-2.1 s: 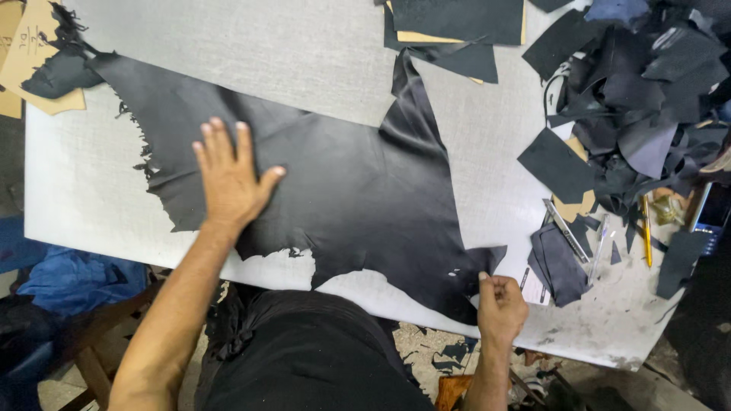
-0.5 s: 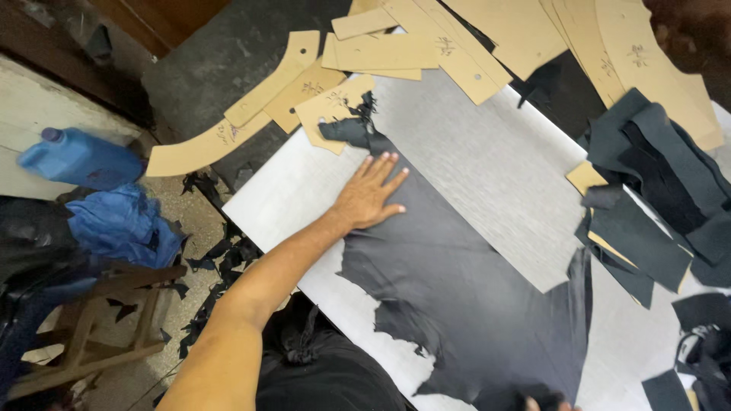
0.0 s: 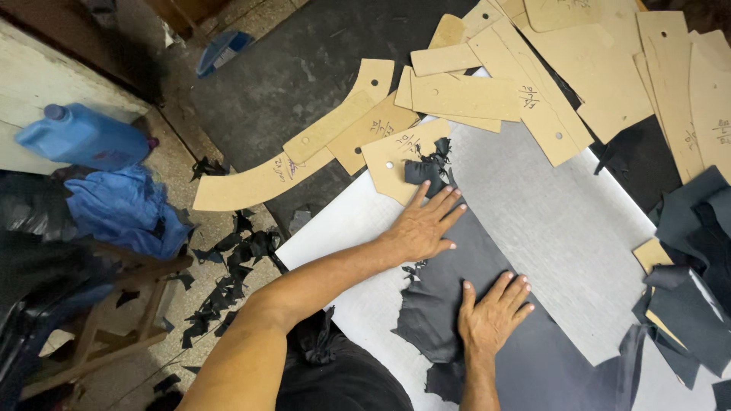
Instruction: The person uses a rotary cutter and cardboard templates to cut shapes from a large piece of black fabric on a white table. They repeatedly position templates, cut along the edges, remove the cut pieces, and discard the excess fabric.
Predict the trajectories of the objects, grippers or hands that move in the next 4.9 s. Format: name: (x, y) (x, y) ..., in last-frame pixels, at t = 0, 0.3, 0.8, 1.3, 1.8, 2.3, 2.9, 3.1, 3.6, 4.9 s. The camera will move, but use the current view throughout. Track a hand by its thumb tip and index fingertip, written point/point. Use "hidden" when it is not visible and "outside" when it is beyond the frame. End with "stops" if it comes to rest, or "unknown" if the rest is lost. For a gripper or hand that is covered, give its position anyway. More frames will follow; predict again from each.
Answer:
large black leather sheet: (525, 337) (530, 344) (521, 343) (502, 344) (482, 336) (482, 336) (482, 336) (472, 331) (477, 336) (494, 350)
tapered cardboard template with hole: (400, 154) (405, 141) (363, 132) (329, 191) (360, 317) (390, 355) outside outside outside outside
left hand: (453, 248)/(462, 205) (419, 172)/(424, 152) (333, 143)/(330, 135) (316, 221)/(316, 199) (354, 323)/(356, 319) (395, 343)/(390, 342) outside/(512, 406) outside outside outside
right hand: (467, 280)/(513, 271) (471, 289)/(512, 280) (484, 294)/(517, 284) (388, 263)/(430, 240) (406, 385)/(406, 361) (391, 399)/(393, 367) outside/(491, 404) outside outside outside

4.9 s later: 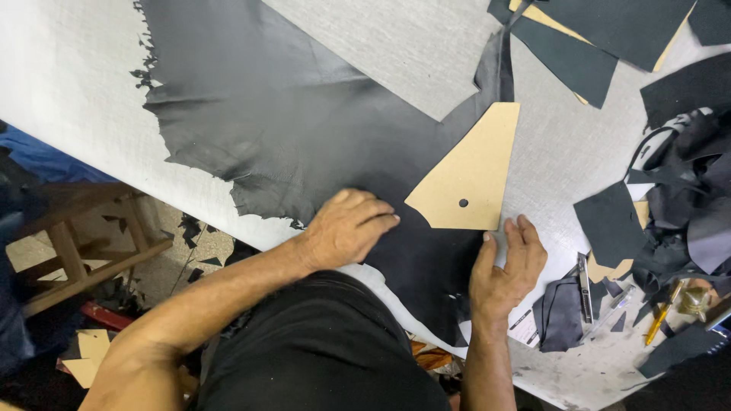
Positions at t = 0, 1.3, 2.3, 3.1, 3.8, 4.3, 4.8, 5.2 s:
tapered cardboard template with hole: (471, 177) (479, 162) (474, 157) (477, 166) (474, 158) (481, 159) (482, 163) (482, 172)
metal utility knife: (585, 288) (585, 288) (585, 288) (587, 270) (611, 297) (637, 280) (581, 214) (552, 158)
left hand: (384, 225)/(397, 211) (457, 196)/(489, 123) (454, 203)/(484, 117) (447, 186)/(506, 116) (447, 196)/(498, 114) (463, 161)/(499, 114) (449, 200)/(492, 126) (461, 172)/(494, 126)
right hand: (490, 235)/(506, 221) (450, 232)/(464, 214) (445, 229)/(460, 209) (589, 292)/(607, 279) (595, 304)/(614, 298) (622, 284)/(647, 276) (573, 226)/(588, 214) (558, 172)/(563, 157)

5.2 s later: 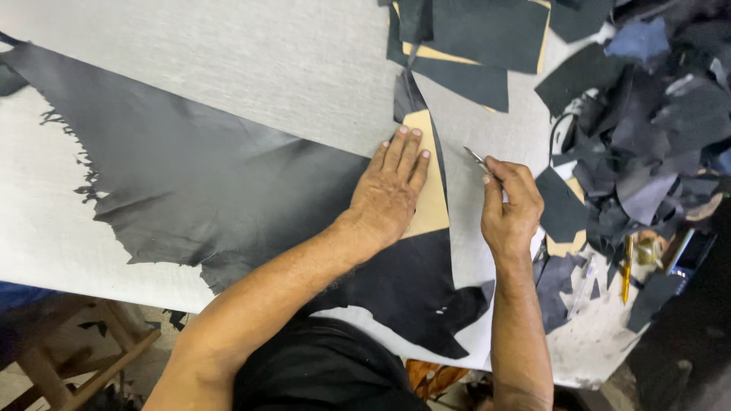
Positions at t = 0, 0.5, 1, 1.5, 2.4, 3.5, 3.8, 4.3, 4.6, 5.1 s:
tapered cardboard template with hole: (428, 188) (431, 184) (429, 185) (428, 181) (431, 173) (423, 185) (408, 158) (431, 128) (443, 135) (430, 181)
metal utility knife: (480, 163) (452, 108) (440, 131) (454, 242) (375, 231) (488, 226) (402, 251) (413, 136) (411, 142) (382, 214)
left hand: (409, 193)/(425, 147) (404, 208)/(426, 145) (413, 224)/(426, 148) (415, 220)/(429, 141) (381, 201)/(436, 146) (397, 183)/(429, 148) (422, 180)/(436, 152) (400, 140)/(399, 142) (431, 186)/(454, 154) (421, 183)/(448, 149)
right hand: (490, 172)/(490, 159) (454, 117)/(434, 109) (445, 147)/(447, 134) (453, 251)/(457, 242) (386, 244)/(380, 231) (510, 235)/(500, 223) (399, 251)/(408, 247) (405, 151)/(418, 139) (403, 151)/(417, 141) (363, 224)/(373, 222)

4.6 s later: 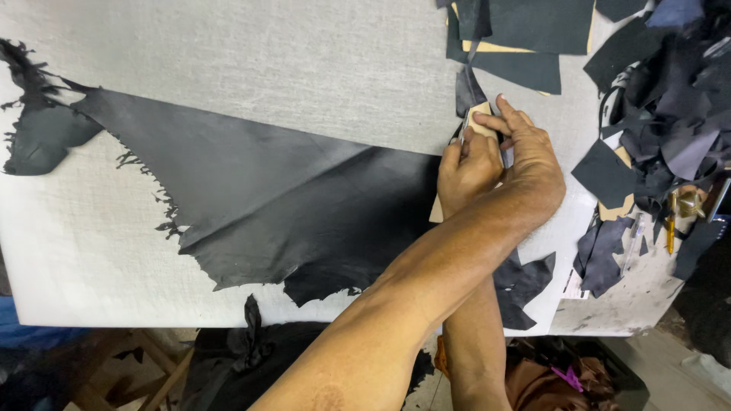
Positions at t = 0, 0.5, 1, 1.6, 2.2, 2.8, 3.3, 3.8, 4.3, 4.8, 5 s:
large black leather sheet: (326, 211) (326, 211) (326, 211) (326, 211) (330, 202) (325, 200) (319, 202) (304, 210) (337, 217) (322, 200) (312, 208)
tapered cardboard template with hole: (480, 120) (470, 166) (473, 143) (484, 184) (458, 160) (564, 83) stops
metal utility knife: (463, 131) (436, 204) (443, 233) (449, 235) (520, 196) (490, 196) (569, 183) (531, 174) (561, 155) stops
tapered black leather piece: hidden hidden hidden hidden hidden (451, 168) (525, 163) (635, 108) stops
left hand: (480, 171)/(498, 137) (469, 170)/(491, 133) (466, 166)/(488, 138) (457, 186)/(477, 151) (444, 194)/(460, 147) (409, 174)/(421, 160) (407, 177)/(420, 162) (414, 171)/(422, 155) (319, 156)/(305, 141) (192, 118)/(177, 132) (177, 119)/(169, 132)
right hand: (455, 141)/(467, 130) (418, 217)/(426, 213) (432, 215)/(439, 218) (455, 247)/(452, 236) (480, 196)/(490, 184) (472, 191)/(482, 193) (539, 166)/(538, 173) (511, 174)/(530, 162) (424, 249)/(442, 218) (470, 218)/(493, 205) (480, 205)/(500, 195)

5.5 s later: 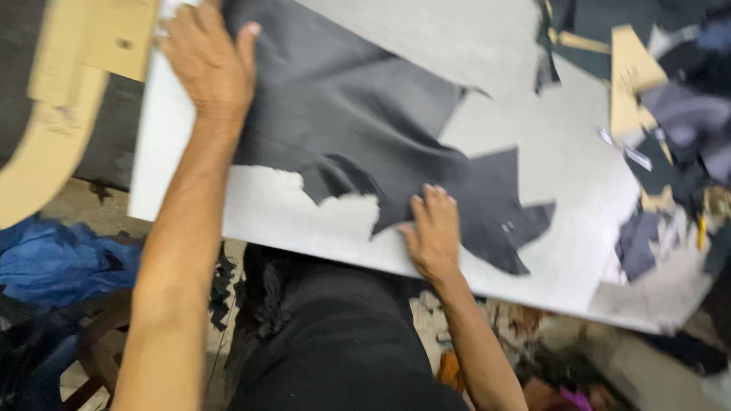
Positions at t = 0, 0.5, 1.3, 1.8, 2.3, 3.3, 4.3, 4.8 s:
large black leather sheet: (354, 120) (340, 118) (345, 114) (341, 128) (340, 136) (354, 133) stops
tapered cardboard template with hole: (630, 80) (630, 80) (613, 75) (641, 105) (670, 134) (470, 185) (460, 191) (458, 195)
left hand: (272, 33)/(232, 8) (417, 182)/(410, 133) (436, 203)/(433, 153) (419, 180)/(406, 132) (401, 163)/(402, 134) (467, 216)/(469, 177) (458, 223)/(467, 189) (458, 231)/(463, 192)
right hand: (406, 226)/(422, 197) (463, 177)/(495, 142) (593, 117)/(597, 102) unknown

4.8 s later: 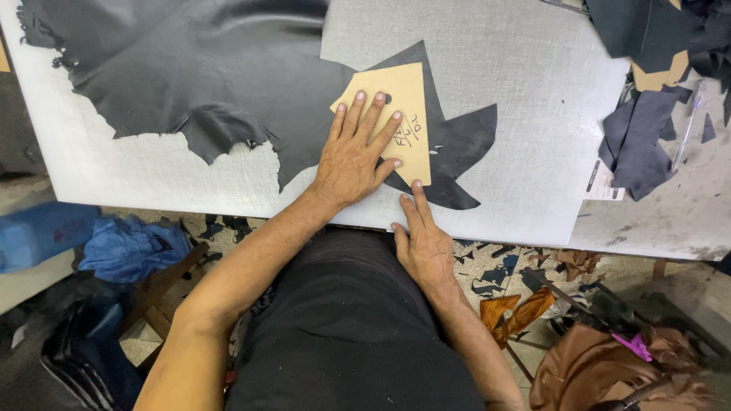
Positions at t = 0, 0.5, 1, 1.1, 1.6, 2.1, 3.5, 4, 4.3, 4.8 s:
tapered cardboard template with hole: (394, 120) (394, 119) (408, 119) (409, 120) (407, 119) (420, 110) (419, 113) (404, 117) stops
metal utility knife: (565, 6) (565, 6) (565, 6) (565, 6) (565, 6) outside (496, 82) (542, 131) (536, 128) (530, 45)
left hand: (402, 163)/(399, 115) (405, 165)/(400, 116) (410, 165)/(407, 115) (411, 164)/(407, 115) (413, 162)/(408, 112) (414, 154)/(422, 109) (418, 158)/(421, 110) (474, 364)/(470, 350) (473, 352)/(479, 342) (381, 146)/(349, 94)
right hand: (394, 225)/(403, 197) (409, 215)/(415, 191) (415, 213)/(423, 190) (416, 212)/(424, 190) (528, 60)/(527, 36) outside (478, 82)/(484, 62) (537, 123)/(539, 117) (534, 120)/(537, 115) (533, 49)/(536, 32)

